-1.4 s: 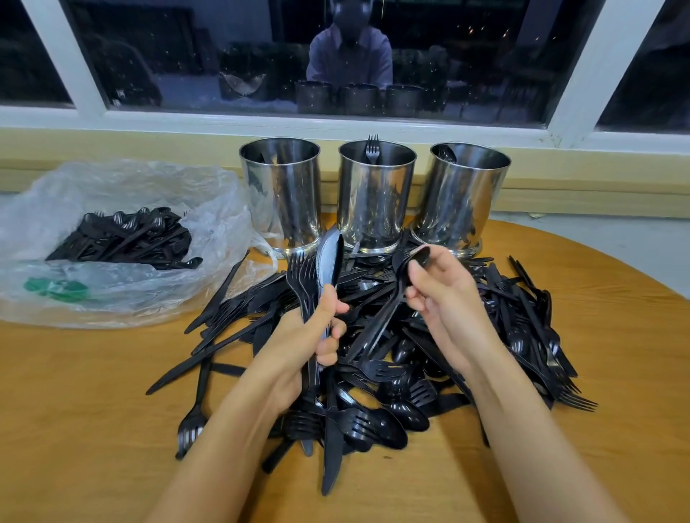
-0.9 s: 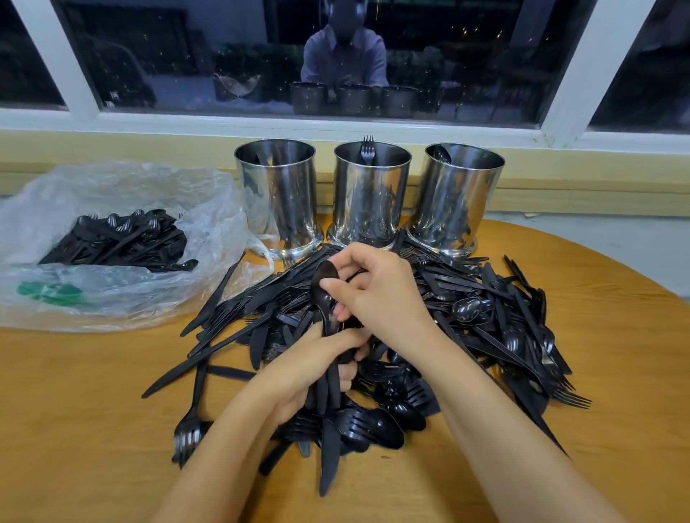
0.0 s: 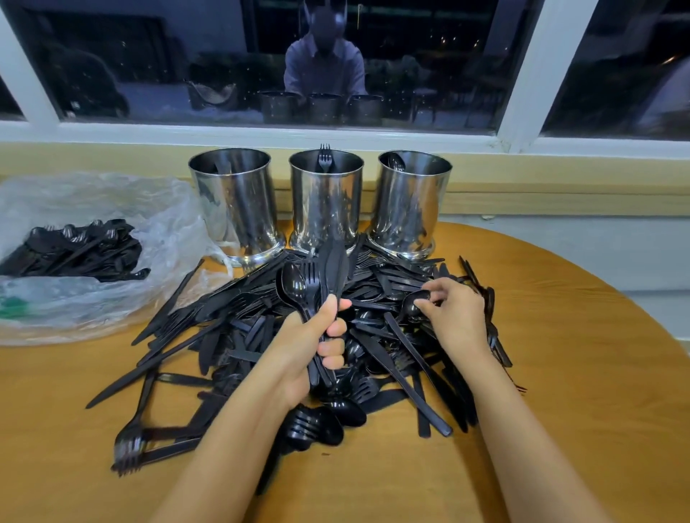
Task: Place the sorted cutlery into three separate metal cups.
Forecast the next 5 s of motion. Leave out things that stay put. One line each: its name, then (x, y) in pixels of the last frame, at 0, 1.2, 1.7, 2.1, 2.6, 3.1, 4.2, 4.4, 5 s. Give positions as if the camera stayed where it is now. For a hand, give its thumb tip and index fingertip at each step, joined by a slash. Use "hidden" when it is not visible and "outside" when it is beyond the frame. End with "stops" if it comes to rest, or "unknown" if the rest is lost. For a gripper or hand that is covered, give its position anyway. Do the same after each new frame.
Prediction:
bundle of black plastic cutlery: (317, 307) (282, 300) (275, 308) (280, 308) (273, 309) (270, 307) (292, 307) (280, 309) (280, 311)
black plastic spoon: (418, 306) (278, 300) hidden hidden hidden hidden hidden hidden hidden
black plastic knife: hidden hidden (405, 333) (393, 244) (297, 296) hidden hidden hidden hidden
black plastic knife: (401, 381) (401, 381) (401, 381) (401, 381) (401, 381) (373, 404) hidden hidden hidden
black plastic knife: hidden hidden hidden hidden hidden hidden (408, 335) (405, 335) (388, 247)
left hand: (336, 295)/(351, 304) (306, 287)/(315, 294) (300, 293)/(304, 298) (304, 295)/(314, 302) (299, 294)/(309, 286) (290, 288)/(301, 293) (319, 299)/(319, 315) (306, 297)/(313, 292) (308, 297)/(321, 318)
right hand: (417, 295)/(424, 284) (376, 276)/(373, 266) (379, 315)/(376, 297) (430, 256)/(440, 251) (317, 331)/(327, 331) (347, 341)/(360, 332) (411, 277)/(406, 276) (377, 321)/(379, 316) (412, 262)/(428, 260)

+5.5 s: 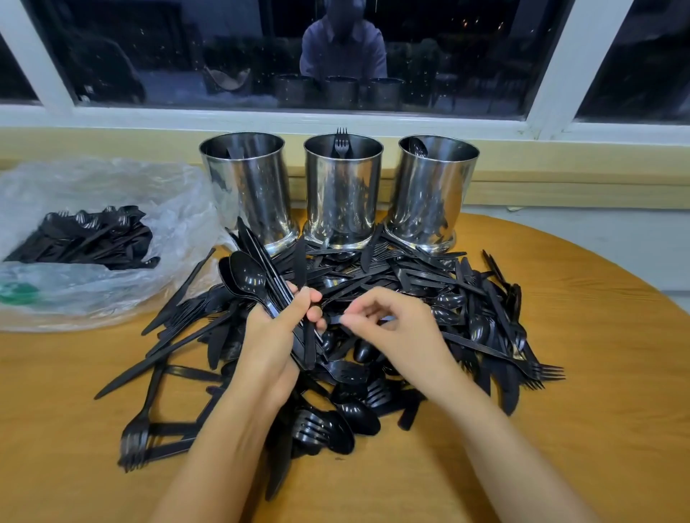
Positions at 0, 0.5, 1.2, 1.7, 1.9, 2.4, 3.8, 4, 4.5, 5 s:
bundle of black plastic cutlery: (278, 295) (303, 304) (296, 313) (286, 308) (284, 304) (294, 307) (326, 316) (332, 315) (281, 301) (289, 307)
black plastic spoon: hidden hidden (365, 244) (291, 311) hidden hidden hidden hidden hidden hidden
black plastic fork: hidden hidden (497, 359) (497, 359) (497, 359) hidden (358, 301) (354, 298) hidden hidden
left hand: (310, 289)/(315, 292) (331, 294)/(340, 296) (319, 281)/(325, 295) (322, 276)/(322, 301) (317, 290)/(311, 298) (324, 292)/(320, 300) (354, 295)/(358, 328) (359, 299)/(368, 321) (310, 277)/(309, 297) (321, 283)/(318, 302)
right hand: (343, 319)/(346, 320) (395, 286)/(391, 278) (391, 267)/(401, 264) (317, 335)/(315, 326) (344, 325)/(334, 317) (472, 334)/(455, 314) (378, 329)/(382, 319) (372, 327)/(376, 321) (413, 296)/(406, 287) (405, 298)/(387, 285)

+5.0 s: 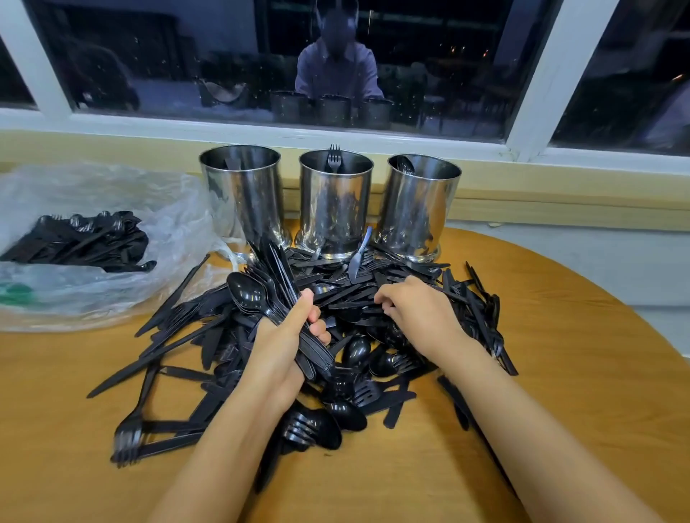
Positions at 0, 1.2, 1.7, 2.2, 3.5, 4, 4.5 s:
bundle of black plastic cutlery: (282, 311) (284, 307) (265, 302) (274, 305) (262, 303) (268, 306) (298, 312)
black plastic knife: hidden hidden hidden hidden (358, 271) (375, 233) (308, 306)
left hand: (313, 288)/(310, 306) (306, 271)/(314, 299) (295, 283)/(289, 297) (308, 287)/(294, 305) (292, 281)/(281, 312) (299, 283)/(291, 310) (349, 306)/(336, 315)
right hand: (392, 305)/(375, 293) (318, 332)/(315, 322) (373, 286)/(365, 281) (366, 265)/(354, 250) (362, 281)/(349, 257) (377, 222)/(371, 219) (322, 264)/(323, 262)

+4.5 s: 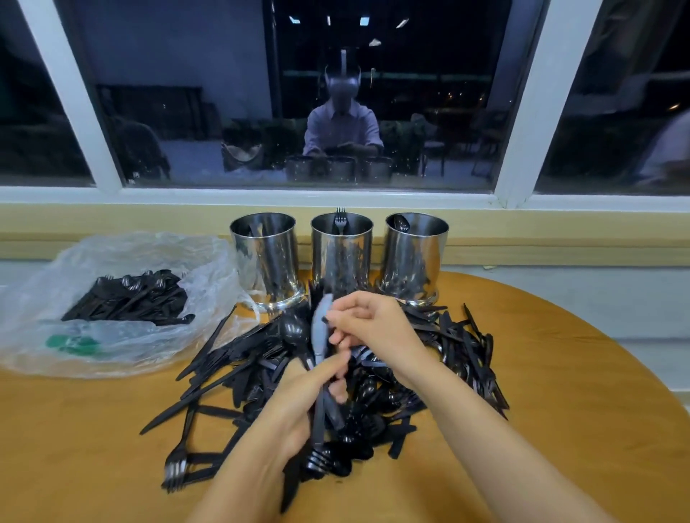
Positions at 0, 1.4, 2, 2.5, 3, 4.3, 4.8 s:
bundle of black plastic cutlery: (313, 356) (264, 358) (285, 421) (284, 412) (262, 426) (302, 443) (303, 444)
black plastic fork: hidden (374, 330) (350, 345) (296, 432) hidden hidden hidden
left hand: (353, 350)/(343, 358) (296, 344)/(291, 353) (318, 386)/(321, 403) (318, 385)/(319, 413) (295, 405)/(297, 402) (349, 448)/(352, 447) (337, 422)/(351, 423)
right hand: (331, 316)/(332, 314) (377, 328)/(373, 332) (366, 365)/(362, 355) (312, 437)/(304, 432) (376, 379)/(374, 369) (312, 335)/(294, 360) (308, 350)/(304, 369)

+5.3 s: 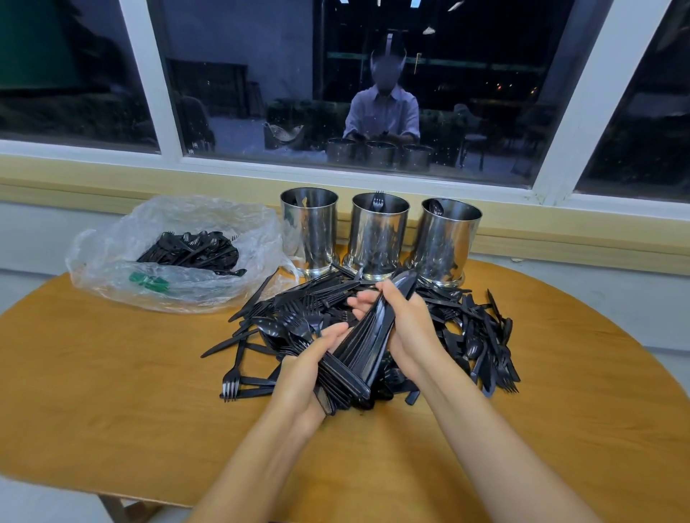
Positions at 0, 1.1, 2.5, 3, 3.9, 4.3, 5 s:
bundle of black plastic cutlery: (315, 356) (260, 253) (307, 312) (298, 294) (298, 291) (301, 294) (309, 278)
bunch of black plastic knives: (374, 332) (302, 200) stops
bunch of black plastic forks: hidden hidden hidden hidden (323, 267) (327, 266) (341, 272)
left hand: (340, 332)/(351, 324) (278, 237)/(289, 243) (334, 290)/(343, 303) (326, 288)/(328, 297) (311, 283)/(324, 290) (322, 278)/(338, 280) (328, 263)/(335, 261)
right hand: (383, 281)/(373, 288) (283, 187)/(305, 191) (420, 165)/(409, 165) (301, 270)/(321, 269) (302, 264)/(321, 259) (318, 243)/(320, 249) (322, 249)/(327, 247)

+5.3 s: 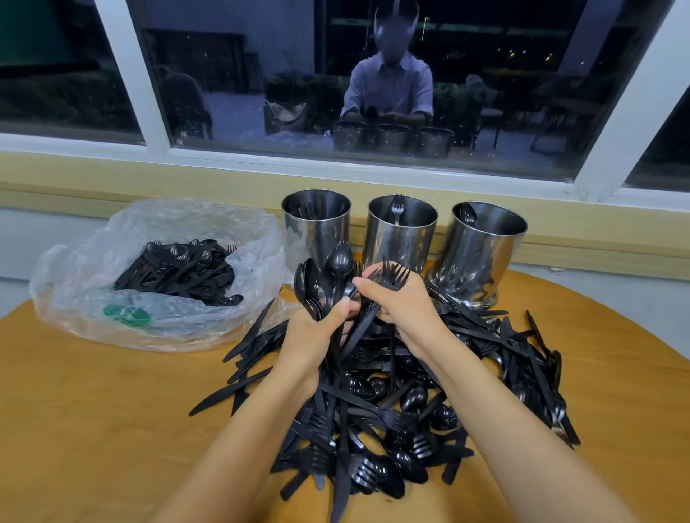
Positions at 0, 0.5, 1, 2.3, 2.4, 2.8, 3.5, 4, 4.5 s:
bundle of black plastic cutlery: (327, 307) (335, 306) (331, 311) (308, 316) (298, 301) (359, 297) (342, 275) (340, 280) (340, 282)
bunch of black plastic forks: (371, 307) (383, 312) (402, 304) (435, 277) (432, 286) (405, 291) (416, 182) (431, 188) (414, 187)
left hand: (349, 297)/(363, 302) (352, 296)/(367, 305) (352, 296)/(351, 305) (341, 299)/(351, 310) (324, 287)/(342, 297) (386, 291)/(388, 297) (364, 259)/(365, 277) (362, 270)/(360, 294) (365, 272)/(363, 296)
right hand: (355, 279)/(361, 278) (359, 278)/(364, 295) (371, 269)/(374, 276) (421, 234)/(421, 251) (410, 242)/(408, 255) (378, 263)/(393, 282) (414, 160)/(418, 171) (422, 165)/(424, 177) (403, 161)/(415, 170)

